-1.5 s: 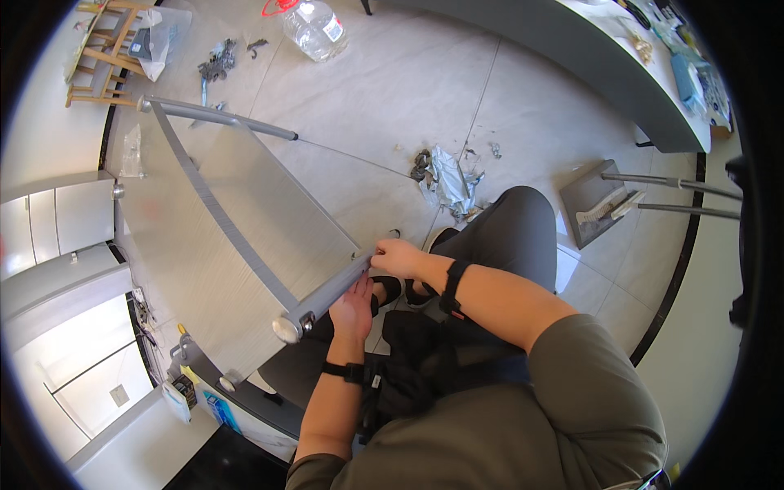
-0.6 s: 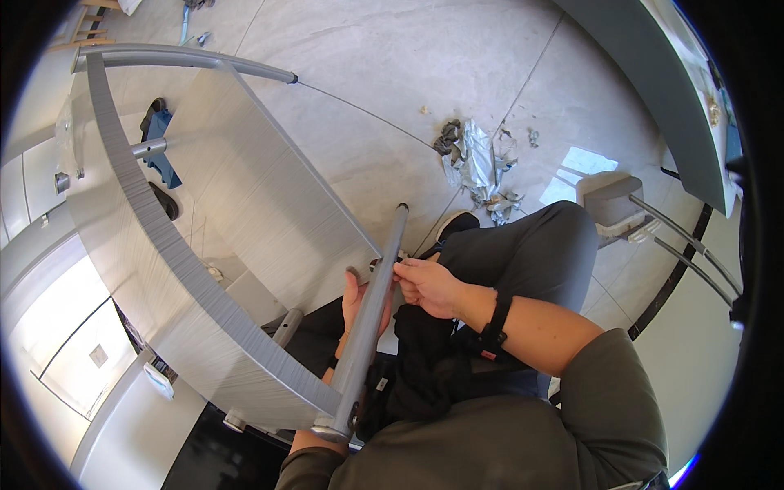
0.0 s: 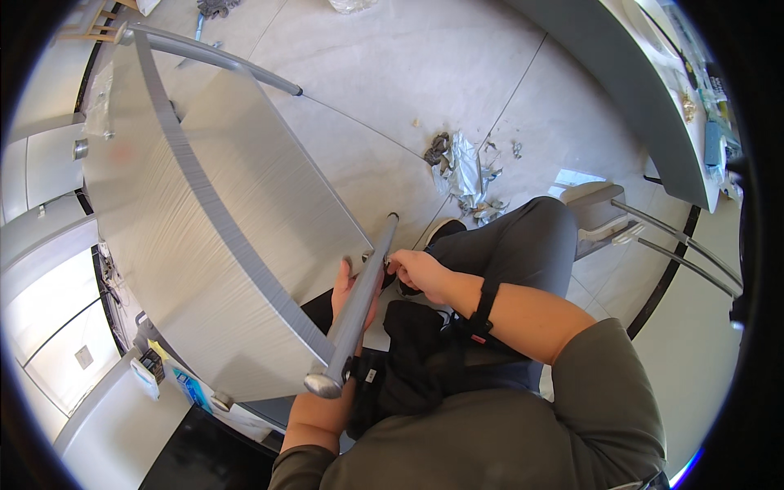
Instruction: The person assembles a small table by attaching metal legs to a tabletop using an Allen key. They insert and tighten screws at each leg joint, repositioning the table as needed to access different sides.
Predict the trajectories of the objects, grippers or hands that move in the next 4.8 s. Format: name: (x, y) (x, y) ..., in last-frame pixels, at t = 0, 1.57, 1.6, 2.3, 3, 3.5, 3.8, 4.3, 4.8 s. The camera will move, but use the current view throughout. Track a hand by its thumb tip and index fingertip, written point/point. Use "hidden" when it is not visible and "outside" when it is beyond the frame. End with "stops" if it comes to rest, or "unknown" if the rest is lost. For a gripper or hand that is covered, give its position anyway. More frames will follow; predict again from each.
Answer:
small wood-grain table with metal legs: (196, 227) (193, 274) (193, 274) (193, 274) (193, 274) (194, 230) (204, 223) (205, 222) (205, 229)
silver Allen key: (387, 263) (270, 344) stops
left hand: (341, 263)/(368, 259) (354, 291)/(355, 283) (350, 287)/(355, 281) (375, 261)/(379, 256) (341, 267)/(353, 258) (312, 275)/(329, 252) (313, 280)/(334, 256) (314, 278)/(341, 259) (310, 279)/(335, 261)
right hand: (395, 256)/(394, 271) (396, 202)/(391, 205) (395, 204)/(388, 205) (397, 248)/(390, 222) (409, 203)/(403, 195) (378, 228)/(376, 233) (379, 222)/(375, 232) (374, 234)/(378, 225) (372, 234)/(369, 227)

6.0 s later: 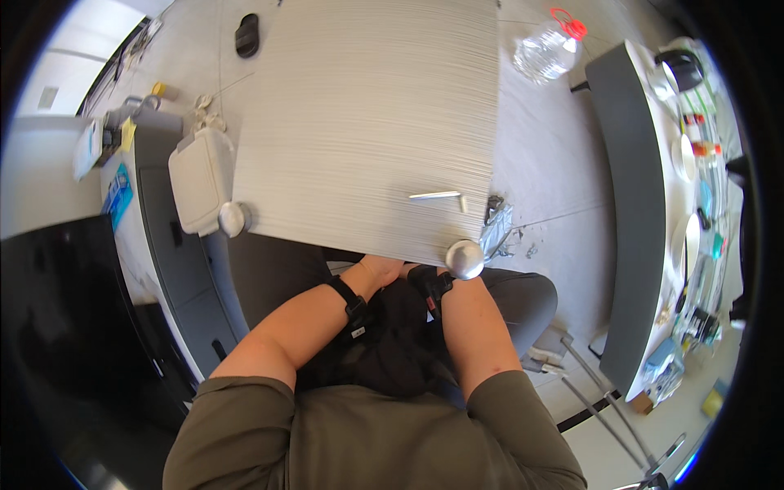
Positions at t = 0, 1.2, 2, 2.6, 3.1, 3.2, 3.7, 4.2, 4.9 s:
small wood-grain table with metal legs: (374, 122) (372, 119) (371, 96) (373, 94) (378, 84) (374, 77) (366, 61) (360, 50) (355, 32)
small screw: hidden hidden (430, 230) (433, 230) (437, 227) (436, 224) (434, 218) (436, 213) hidden
left hand: (404, 229)/(416, 228) (417, 237)/(424, 232) (417, 215)/(417, 205) (416, 216)/(412, 207) (409, 206)/(411, 204) (410, 203)/(412, 202) (411, 195)/(416, 199) (412, 192)/(421, 196) (428, 200)/(419, 179)

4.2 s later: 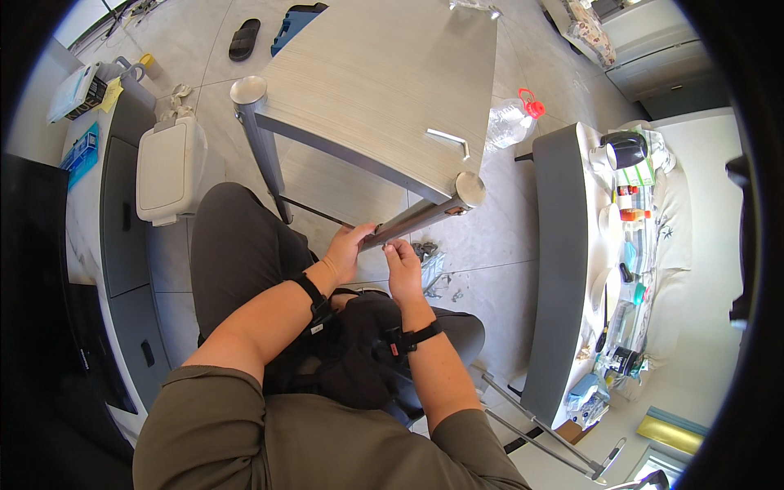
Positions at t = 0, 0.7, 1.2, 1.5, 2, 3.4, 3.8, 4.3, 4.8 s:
small wood-grain table with metal legs: (382, 96) (384, 84) (359, 77) (355, 68) (329, 90) (326, 74) stops
left hand: (370, 224)/(377, 229) (387, 232)/(378, 214) (369, 230)/(344, 218) (353, 230)/(326, 214) (340, 231)/(327, 224) (326, 229)/(322, 227) stops
right hand: (387, 248)/(384, 243) (387, 244)/(384, 242) (368, 244)/(367, 241) (344, 243)/(344, 238) (325, 255)/(325, 252) (318, 246)/(310, 248) (320, 248)/(319, 254) (320, 253)/(328, 243) (319, 252)/(325, 246)

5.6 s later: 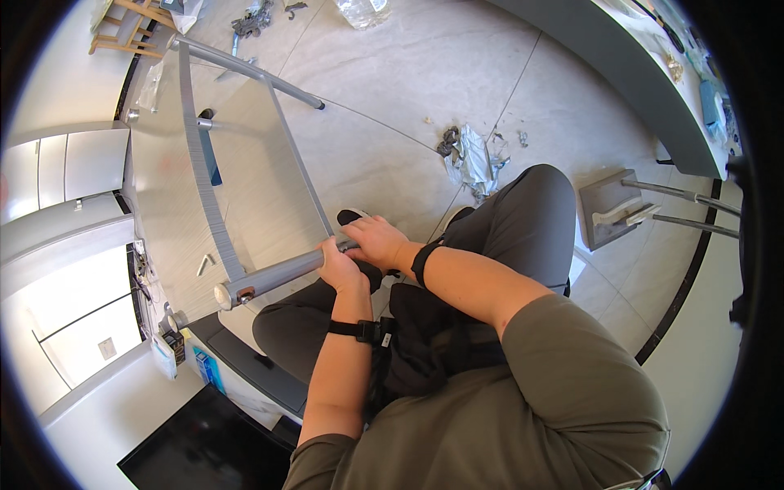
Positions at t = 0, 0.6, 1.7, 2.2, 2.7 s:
small wood-grain table with metal legs: (198, 184) (207, 196) (214, 205) stops
left hand: (328, 237)/(331, 238) (344, 243)/(341, 242) (324, 255)/(339, 246) stops
right hand: (348, 252)/(346, 236) (356, 259)/(355, 245) (359, 265)/(356, 249) (358, 262)/(355, 246) (359, 263)/(337, 243)

